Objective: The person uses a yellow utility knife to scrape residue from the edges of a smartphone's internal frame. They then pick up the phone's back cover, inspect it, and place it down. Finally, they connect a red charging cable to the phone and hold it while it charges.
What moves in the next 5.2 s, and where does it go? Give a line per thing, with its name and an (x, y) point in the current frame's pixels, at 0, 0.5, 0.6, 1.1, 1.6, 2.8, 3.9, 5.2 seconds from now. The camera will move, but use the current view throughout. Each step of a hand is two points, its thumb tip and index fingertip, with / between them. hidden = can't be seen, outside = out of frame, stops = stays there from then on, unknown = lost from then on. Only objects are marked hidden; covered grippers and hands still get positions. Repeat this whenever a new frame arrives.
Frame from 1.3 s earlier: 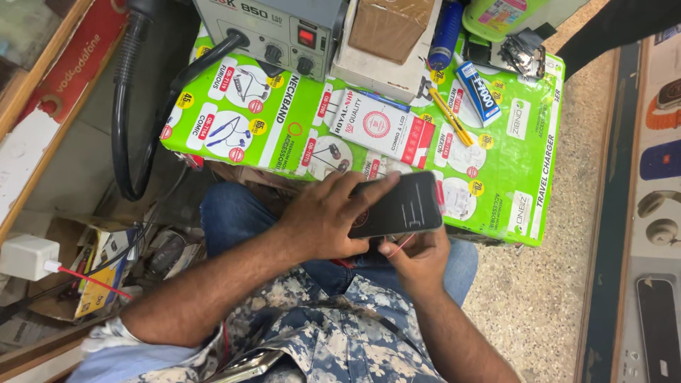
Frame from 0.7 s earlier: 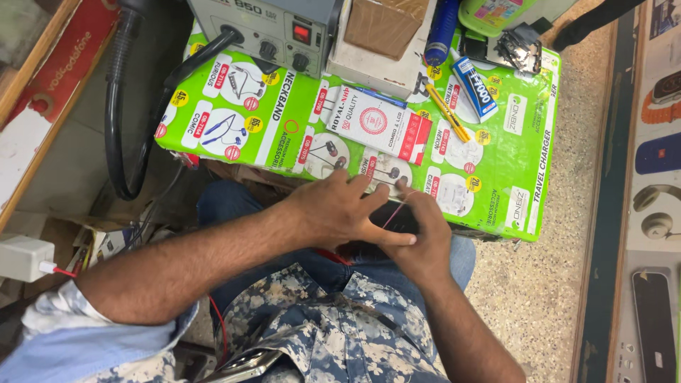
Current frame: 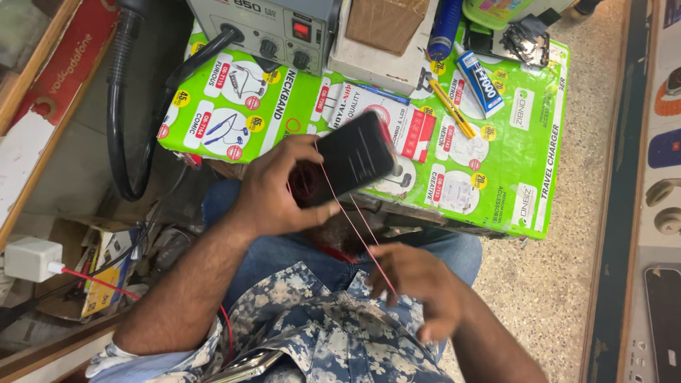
light green smartphone: (340, 161) (366, 167) (356, 164) (369, 234) (367, 272) (303, 252) (312, 243) (344, 223)
pink rubber band: (358, 229) (377, 239) (372, 245) (383, 236) (359, 272) (300, 262) (347, 252) (370, 276)
left hand: (337, 211)/(319, 160) (377, 215)/(349, 170) (375, 206)/(334, 165) (355, 241)/(347, 242) (347, 284)/(350, 260) (283, 299)/(320, 231) (300, 261)/(339, 234) (343, 259)/(347, 192)
right hand: (423, 337)/(391, 307) (355, 321)/(431, 309) (383, 292)/(460, 208) (373, 259)/(380, 197) (358, 253)/(372, 226) (340, 229)/(340, 230) (410, 276)/(417, 254) outside/(410, 373)

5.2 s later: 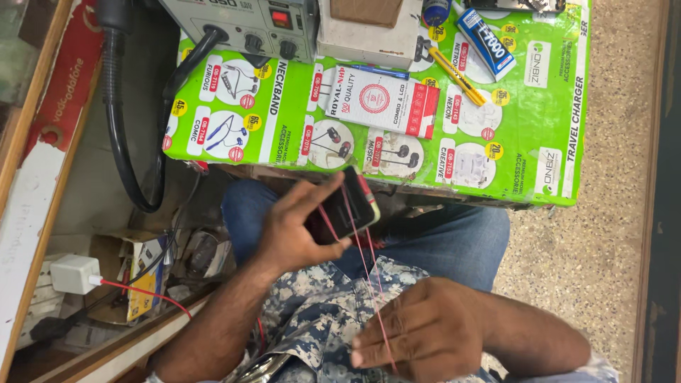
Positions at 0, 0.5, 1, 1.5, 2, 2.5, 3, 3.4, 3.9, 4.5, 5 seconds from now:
light green smartphone: (340, 210) (339, 198) (355, 241) (366, 265) (363, 221) (364, 221) (366, 217) (367, 215) (366, 219) (378, 217) (381, 222)
pink rubber band: (365, 261) (368, 235) (373, 244) (377, 267) (364, 220) (365, 220) (365, 219) (365, 215) (363, 222) (376, 220) (380, 226)
left hand: (344, 246)/(339, 177) (357, 223)/(323, 165) (348, 251)/(382, 243) (351, 281)/(372, 246) (375, 257)/(346, 202) (377, 253)/(347, 202) (376, 245)/(345, 191) (379, 248)/(351, 189) (378, 251)/(349, 190) (364, 234)/(344, 211) (367, 241)/(347, 219)
right hand: (401, 370)/(406, 358) (380, 285)/(424, 205) (378, 257)/(373, 225) (432, 263)/(394, 234) (389, 236)/(419, 208) (387, 220)/(413, 217) (401, 224)/(428, 193) (372, 255)/(394, 223) (368, 264)/(389, 237) (389, 244)/(410, 218) (392, 252)/(415, 227)

